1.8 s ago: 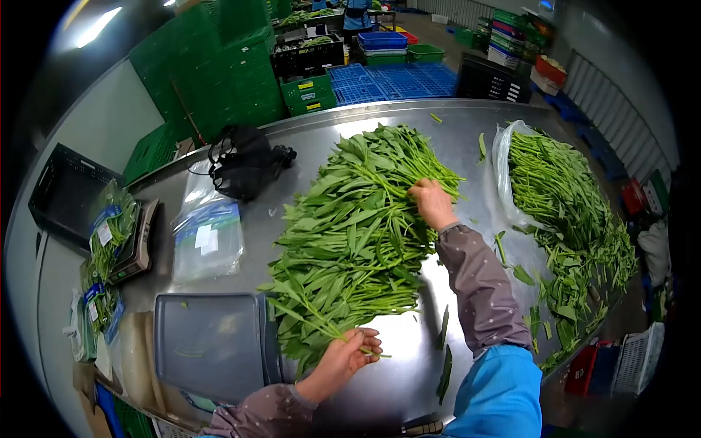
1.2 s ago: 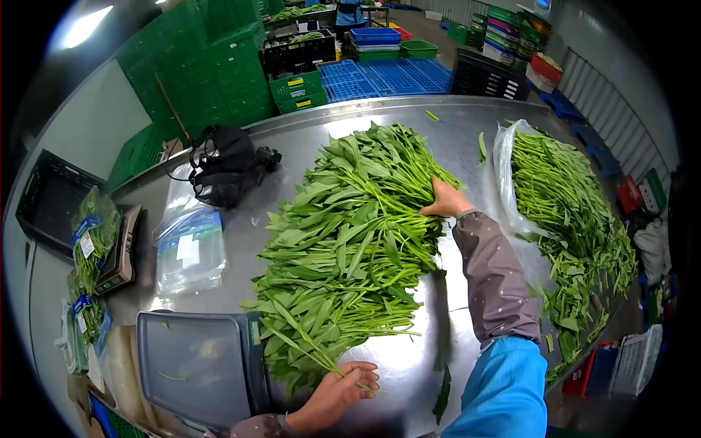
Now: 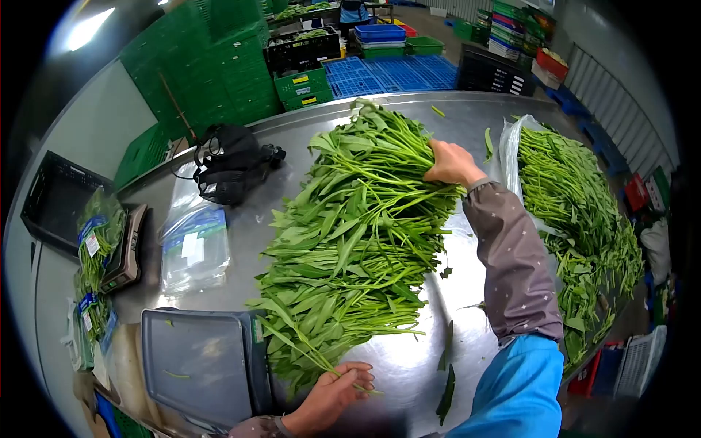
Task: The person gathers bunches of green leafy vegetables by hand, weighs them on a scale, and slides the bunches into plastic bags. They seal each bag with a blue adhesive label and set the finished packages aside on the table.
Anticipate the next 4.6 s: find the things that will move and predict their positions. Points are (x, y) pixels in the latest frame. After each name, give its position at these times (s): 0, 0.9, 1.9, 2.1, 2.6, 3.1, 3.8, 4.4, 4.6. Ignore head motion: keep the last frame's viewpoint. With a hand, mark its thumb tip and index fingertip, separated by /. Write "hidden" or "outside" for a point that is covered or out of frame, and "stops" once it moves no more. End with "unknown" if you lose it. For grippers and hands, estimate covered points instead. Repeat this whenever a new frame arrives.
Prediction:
large bunch of leafy greens: (383, 148) (363, 140) (206, 334) (124, 299) (181, 338) (174, 348) stops
small bunch of leafy greens: hidden hidden hidden hidden (281, 361) (325, 337) (310, 370) (299, 407) (298, 412)
left hand: (352, 371)/(367, 370) (356, 364)/(370, 361) (224, 400)/(224, 373) (149, 385)/(142, 358) (177, 386)/(178, 372) (188, 416)/(179, 391) (368, 380)/(375, 374) (363, 437)/(367, 425) (348, 435)/(359, 424)
right hand: (426, 176)/(433, 153) (419, 179)/(420, 148) (245, 417)/(248, 380) (166, 407)/(160, 368) (213, 399)/(221, 389) (391, 310)/(387, 297) (376, 408)/(381, 389) (365, 430)/(368, 429) (368, 433)/(370, 435)

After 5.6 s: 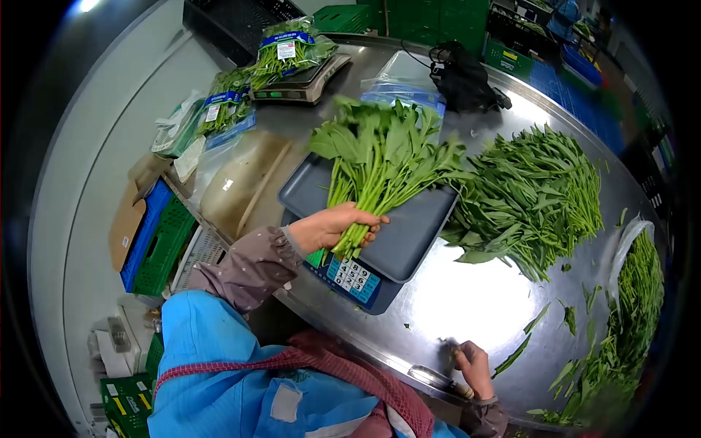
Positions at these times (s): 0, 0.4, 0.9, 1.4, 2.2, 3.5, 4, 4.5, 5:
large bunch of leafy greens: (345, 159) (345, 159) (345, 159) (345, 159) (345, 159) (345, 159) (380, 182) (385, 173) (388, 168)
small bunch of leafy greens: (392, 175) (391, 172) (390, 145) (405, 186) (424, 201) (424, 201) hidden hidden hidden
single leafy stalk: hidden (486, 228) (563, 204) (510, 282) (302, 176) (337, 164) stops
left hand: (382, 219)/(388, 221) (377, 220)/(386, 216) (397, 215)/(408, 206) (368, 268)/(364, 227) (233, 239)/(236, 247) (377, 168)/(386, 161) (406, 231)/(413, 228) (406, 224)/(406, 217) (401, 217)/(410, 203)
right hand: (455, 354)/(458, 349) (466, 240)/(483, 221) (608, 210)/(598, 204) (537, 254)/(527, 255) (328, 293)/(322, 296) (422, 234)/(424, 237) (449, 274)/(455, 269) (428, 202)/(449, 185) (542, 242)/(545, 234)

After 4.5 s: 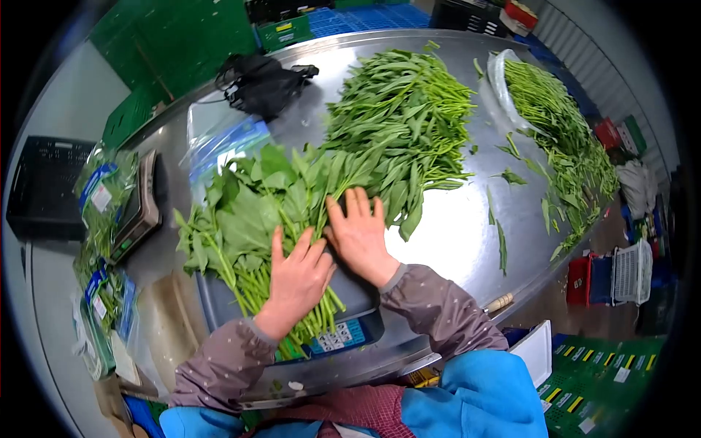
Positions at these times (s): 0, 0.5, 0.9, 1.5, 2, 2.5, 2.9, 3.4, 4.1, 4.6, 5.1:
large bunch of leafy greens: (268, 235) (267, 228) (268, 227) (265, 234) (238, 271) (238, 271) (238, 271) (250, 260) (118, 312) (174, 329) (177, 330)
single leafy stalk: (219, 257) (219, 257) (219, 257) (219, 257) (219, 257) (219, 257) (219, 257) (229, 271) hidden hidden hidden
few leafy stalks: hidden (404, 162) (422, 153) (476, 177) (274, 207) (293, 239) (293, 239) hidden hidden hidden hidden
translucent brown plastic sheet: (175, 323) (175, 323) (175, 323) (175, 323) (175, 323) (175, 323) (175, 323) (175, 323) (175, 323) (175, 323) (195, 365)
left hand: (332, 268)/(326, 263) (322, 264)/(317, 247) (322, 265)/(319, 248) (349, 285)/(346, 267) (309, 321)/(318, 297) (288, 402)/(304, 382) (188, 352)/(194, 335) (217, 301)/(239, 289) (120, 335)/(120, 321) (184, 363)/(185, 355) (161, 341)/(161, 334)
right hand: (329, 228)/(333, 197) (443, 156)/(440, 148) (456, 143)/(456, 130) (503, 194)/(498, 205) (261, 262)/(264, 222) (312, 267)/(317, 230) (378, 259)/(381, 235) (318, 232)/(328, 226) (118, 332)/(118, 305) (180, 353)/(184, 337) (188, 346)/(185, 345)

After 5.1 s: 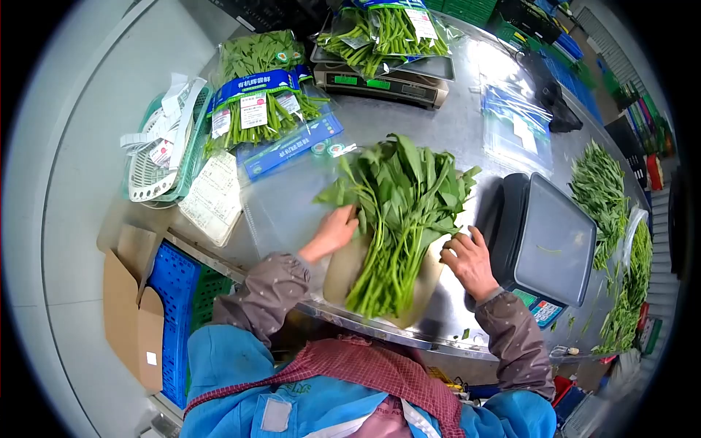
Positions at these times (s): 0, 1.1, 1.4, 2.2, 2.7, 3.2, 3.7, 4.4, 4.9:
large bunch of leafy greens: (400, 224) (410, 343) (403, 323) (399, 318) (460, 318) (458, 315) (442, 317) (462, 303) (445, 280)
translucent brown plastic sheet: (381, 274) (378, 331) (368, 290) (377, 314) (448, 324) (453, 325) (435, 324) (458, 310) (438, 282)
clear plastic bag with blue band: (294, 181) (294, 181) (294, 181) (294, 181) (312, 218) (315, 227) (350, 227) (428, 269) (430, 235)
left hand: (355, 221)/(351, 210) (410, 317)/(444, 328) (414, 355)/(434, 328) (379, 331)/(372, 332) (337, 266)/(343, 252) (352, 246)/(351, 241) (400, 245)/(396, 240) (461, 299)/(466, 290) (415, 301)/(414, 280)
right hand: (448, 259)/(446, 256) (436, 284)/(427, 286) (437, 308)/(421, 311) (409, 364)/(418, 309) (450, 366)/(477, 321) (457, 379)/(480, 332) (455, 379)/(478, 331) (463, 345)/(492, 304) (446, 306)/(480, 267)

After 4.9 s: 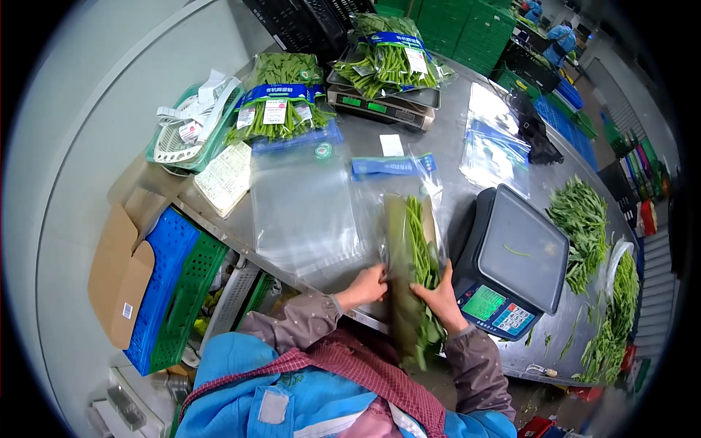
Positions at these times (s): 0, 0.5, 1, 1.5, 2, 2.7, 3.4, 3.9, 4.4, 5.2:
large bunch of leafy greens: (416, 274) (390, 274) (422, 202) (420, 209) (419, 191) (425, 203) (483, 153) (416, 205) (414, 207) (414, 215)
translucent brown plastic sheet: (410, 274) (392, 267) (417, 233) (399, 244) (411, 238) outside (274, 83) stops
clear plastic bag with blue band: (403, 224) (395, 247) (424, 205) (421, 204) (425, 202) (433, 195) (469, 158) (411, 217) (412, 217) (412, 223)
left hand: (386, 287)/(387, 270) (340, 306)/(338, 301) (376, 226)/(374, 234) (380, 138)/(402, 144) (410, 183)/(423, 194) (412, 196)/(426, 197) (408, 114)/(431, 115) (358, 286)/(360, 285) (348, 278)/(362, 286) (357, 288)/(369, 294)
right hand: (413, 287)/(447, 259) (420, 310)/(418, 310) (486, 245)/(480, 258) (523, 167)/(521, 173) (484, 204)/(473, 194) unknown

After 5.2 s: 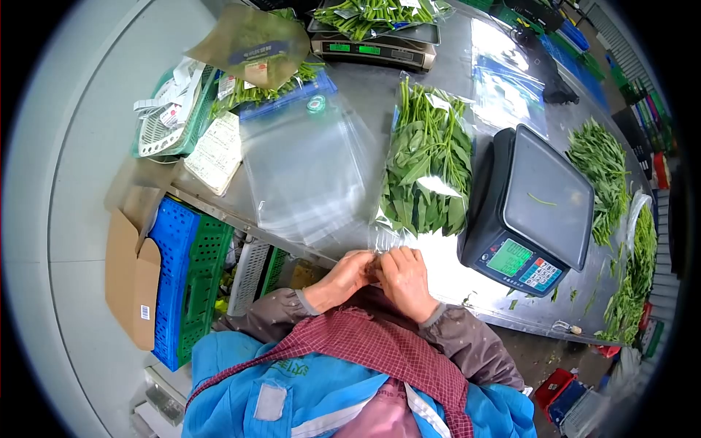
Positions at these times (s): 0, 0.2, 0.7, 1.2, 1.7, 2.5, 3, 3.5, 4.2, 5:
large bunch of leafy greens: (427, 164) (423, 165) (426, 172) (415, 200) (424, 215) (418, 195) (413, 181) (405, 171) (403, 131) (396, 68)
translucent brown plastic sheet: (250, 48) (250, 48) (250, 48) (250, 48) (250, 48) (250, 48) (250, 48) (241, 36) (322, 68) (425, 212)
clear plastic bag with blue band: (425, 173) (421, 173) (426, 177) (415, 200) (424, 215) (418, 202) (412, 187) (406, 174) (403, 133) (396, 68)
left hand: (371, 253)/(386, 259) (362, 258)/(375, 259) (363, 244)/(387, 234) (354, 229)/(360, 245) (369, 192)/(378, 205) (387, 231)/(393, 220) (311, 147)/(311, 137) (222, 85)/(219, 68) (291, 105)/(297, 96) (410, 216)/(394, 183)
right hand: (383, 272)/(385, 265) (432, 335)/(433, 325) (453, 274)/(449, 266) (460, 248)/(459, 255) (487, 224)/(474, 226) (426, 240)/(429, 231) (414, 246)/(422, 231) (411, 231)/(416, 209) (383, 152)/(382, 144) (521, 323)/(516, 316)

